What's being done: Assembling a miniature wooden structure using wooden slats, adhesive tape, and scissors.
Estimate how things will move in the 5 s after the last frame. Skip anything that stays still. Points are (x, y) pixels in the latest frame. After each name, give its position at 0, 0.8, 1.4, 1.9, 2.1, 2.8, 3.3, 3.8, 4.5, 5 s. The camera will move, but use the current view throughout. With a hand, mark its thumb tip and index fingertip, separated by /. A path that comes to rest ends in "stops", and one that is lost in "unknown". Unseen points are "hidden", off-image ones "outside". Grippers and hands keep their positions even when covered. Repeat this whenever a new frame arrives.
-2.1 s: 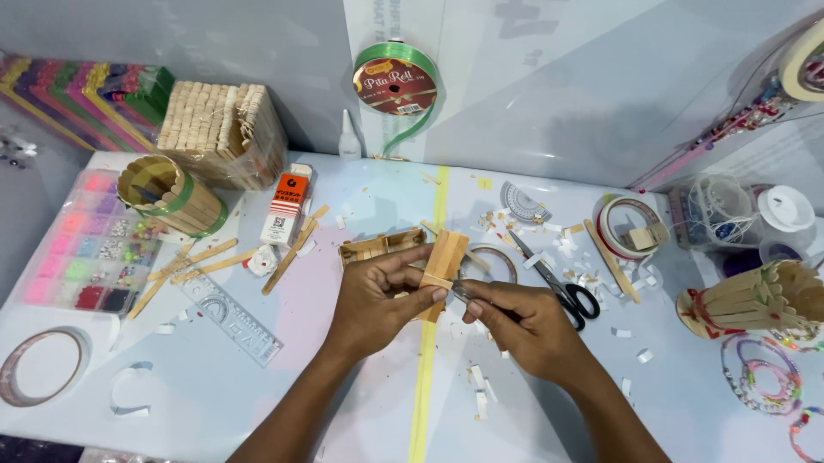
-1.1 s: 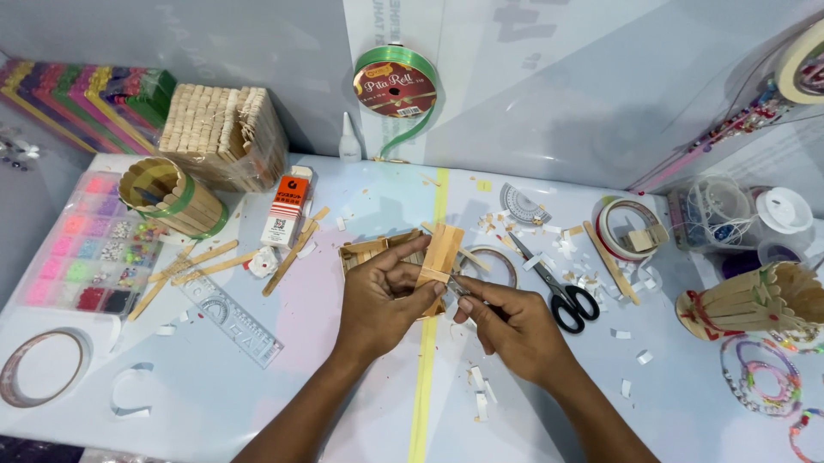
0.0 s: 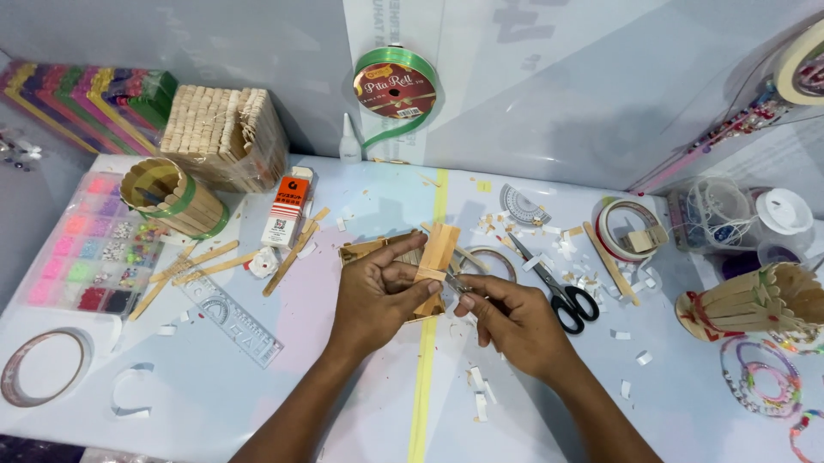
flat panel of joined wooden slats: (435, 266) (432, 260) (445, 263) (451, 270) (452, 270) (454, 267) (454, 268) (452, 268) (454, 256) (471, 284)
short wooden crosspiece: (431, 274) (430, 268) (440, 275) (446, 278) (446, 279) (445, 279) (445, 279) (445, 280) (465, 285) (504, 253)
yellow utility knife: (461, 286) hidden hidden hidden hidden hidden hidden hidden hidden (519, 334)
left hand: (435, 288)/(423, 237) (434, 284)/(419, 233) (442, 288)/(432, 238) (438, 292)/(435, 236) (437, 293)/(437, 236) (437, 288)/(437, 242) (436, 289)/(438, 244) (434, 285)/(434, 245) (417, 267)/(426, 247) (440, 285)/(459, 281)
right hand: (471, 301)/(456, 280) (481, 276)/(481, 261) (454, 283)/(452, 274) (459, 288)/(462, 285) (460, 291)/(459, 289) (455, 291)/(457, 287) (456, 292)/(459, 288) (455, 293)/(456, 290) (475, 295)/(480, 295) (513, 268)/(518, 263)

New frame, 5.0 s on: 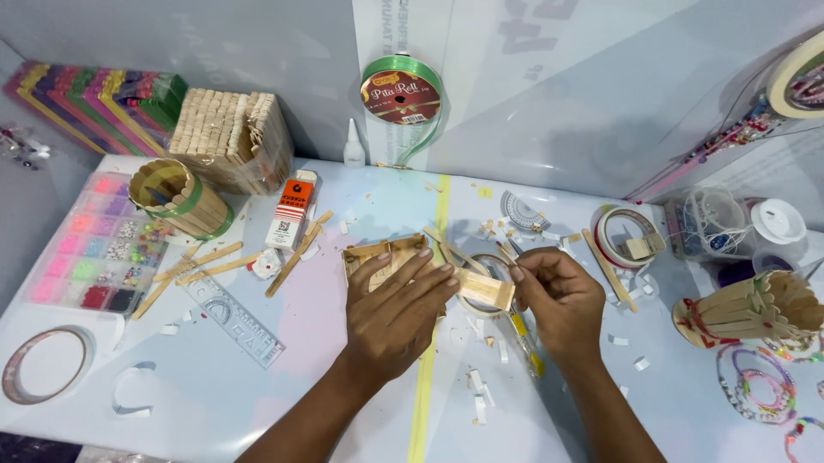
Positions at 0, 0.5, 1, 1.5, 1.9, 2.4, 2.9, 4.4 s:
flat panel of joined wooden slats: (476, 288) (478, 297) (476, 271) (452, 280) (449, 280) (448, 279) (446, 275) (450, 269)
short wooden crosspiece: (507, 258) (493, 265) hidden hidden hidden hidden hidden (479, 284)
left hand: (445, 289)/(464, 285) (464, 292)/(467, 303) (440, 294)/(424, 286) (464, 291)/(457, 310) (462, 290)/(451, 310) (459, 288)/(448, 313) (452, 284)/(446, 300) (436, 282)/(430, 238)
right hand: (516, 274)/(520, 269) (505, 279)/(502, 281) (514, 274)/(520, 273) (489, 287)/(495, 284) (485, 284)/(489, 283) (480, 286)/(485, 284) (495, 278)/(493, 281) (489, 296)/(493, 290)

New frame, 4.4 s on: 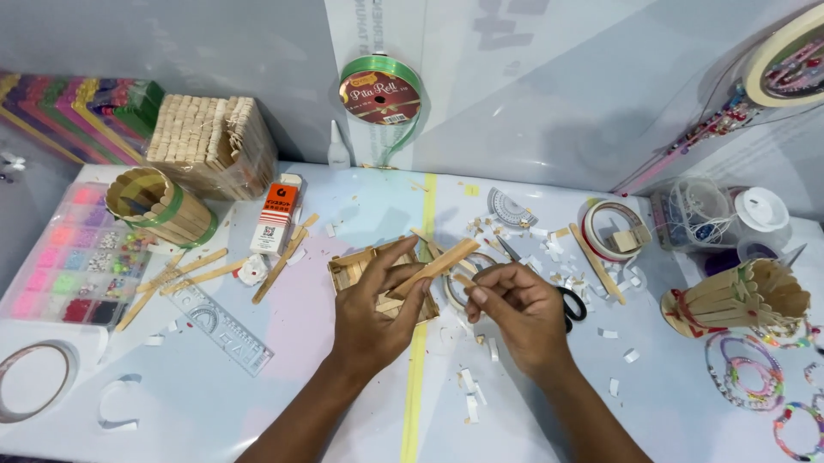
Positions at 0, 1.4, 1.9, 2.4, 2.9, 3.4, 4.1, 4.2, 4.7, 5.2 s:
flat panel of joined wooden slats: (434, 268) (434, 271) (441, 334) (417, 268) (394, 252) (403, 256) (417, 263) (427, 269) stops
short wooden crosspiece: (465, 282) (463, 277) (475, 275) (492, 260) (426, 317) (421, 312) (419, 314) hidden hidden hidden
left hand: (420, 282)/(412, 237) (428, 292)/(423, 248) (419, 337)/(441, 319) (410, 286)/(411, 253) (388, 265)/(380, 231) (391, 267)/(374, 228) (400, 279)/(378, 233) (412, 284)/(389, 237) (424, 291)/(400, 243) (431, 294)/(400, 241)
right hand: (476, 293)/(479, 287) (473, 289)/(477, 295) (488, 286)/(492, 289) (503, 271)/(506, 272) (430, 328)/(442, 334) (432, 323)/(435, 323) (446, 297)/(442, 291) (441, 294)/(439, 287) (442, 285)/(444, 288) (448, 284)/(443, 284)

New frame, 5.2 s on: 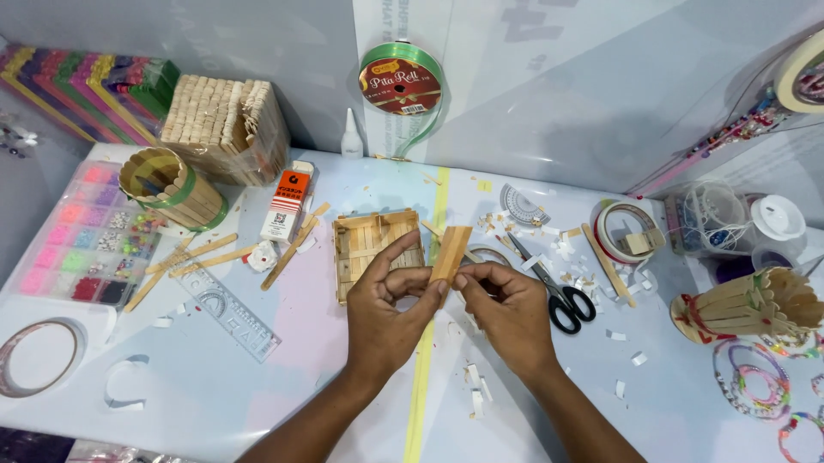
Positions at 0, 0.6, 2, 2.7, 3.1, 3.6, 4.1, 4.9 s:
flat panel of joined wooden slats: (447, 265) (448, 265) (446, 267) (446, 267) (444, 267) (440, 277) (430, 278) (386, 319)
left hand: (446, 289)/(416, 233) (447, 294)/(414, 230) (447, 297)/(410, 229) (446, 299)/(413, 233) (447, 297)/(411, 230) (444, 285)/(421, 239) (435, 283)/(412, 246) (381, 329)/(389, 325)
right hand: (461, 279)/(456, 279) (458, 278)/(454, 280) (461, 275)/(454, 285) (463, 276)/(453, 287) (468, 272)/(452, 286) (460, 276)/(450, 286) (468, 271)/(464, 277) (546, 268)/(537, 257)

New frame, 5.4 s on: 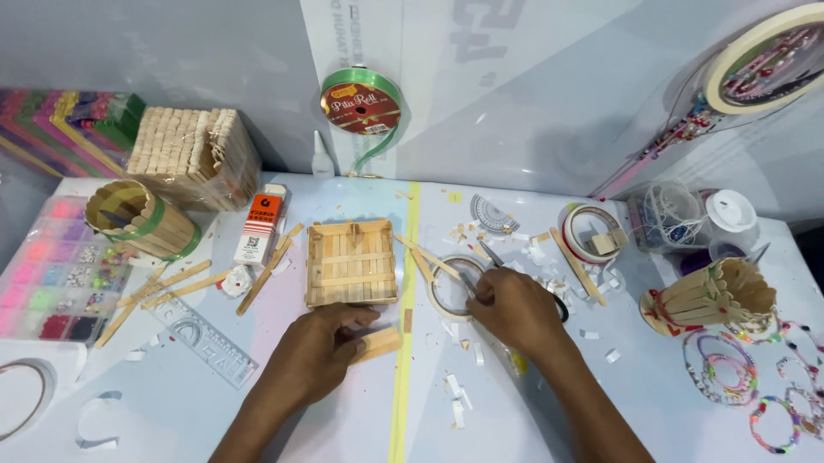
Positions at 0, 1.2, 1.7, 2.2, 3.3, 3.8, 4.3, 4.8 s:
flat panel of joined wooden slats: (369, 345) hidden hidden hidden (311, 381) stops
thin white adhesive tape roll: (460, 286) (403, 305) (421, 297) (441, 289) (449, 320) (463, 305) (474, 309) (485, 303)
left hand: (356, 343)/(374, 315) (432, 303)/(435, 278) (421, 295)/(430, 276) (427, 297)/(440, 289) (450, 325)/(448, 298) (347, 236)/(349, 228) (342, 231)/(340, 241) (404, 215)/(408, 223)
right hand: (476, 304)/(484, 305) (469, 295)/(461, 285) (453, 310)/(456, 260) (461, 302)/(452, 270) (462, 315)/(451, 316) (478, 307)/(466, 289) (477, 308)/(466, 290) (484, 302)/(473, 285)

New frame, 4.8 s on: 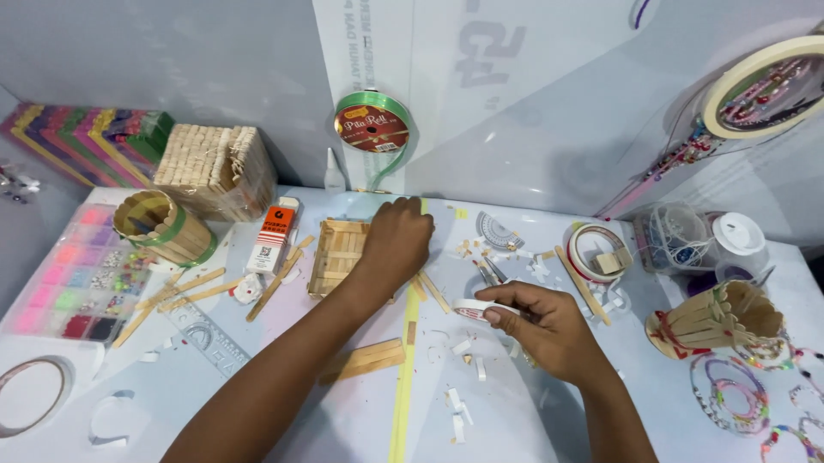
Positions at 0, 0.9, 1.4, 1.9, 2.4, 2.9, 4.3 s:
thin white adhesive tape roll: (487, 311) (466, 310) (456, 333) (448, 304) (449, 293) (464, 293) (511, 307)
left hand: (413, 228)/(417, 236) (451, 307)/(462, 295) (459, 345)/(459, 318) (436, 312)/(435, 296) (443, 314)/(427, 286) (428, 306)/(429, 286) (409, 324)/(415, 305)
right hand: (489, 315)/(478, 297) (502, 312)/(474, 287) (476, 329)/(456, 291) (537, 283)/(529, 270) (432, 332)/(434, 323) (442, 327)/(444, 322) (491, 292)/(484, 282)

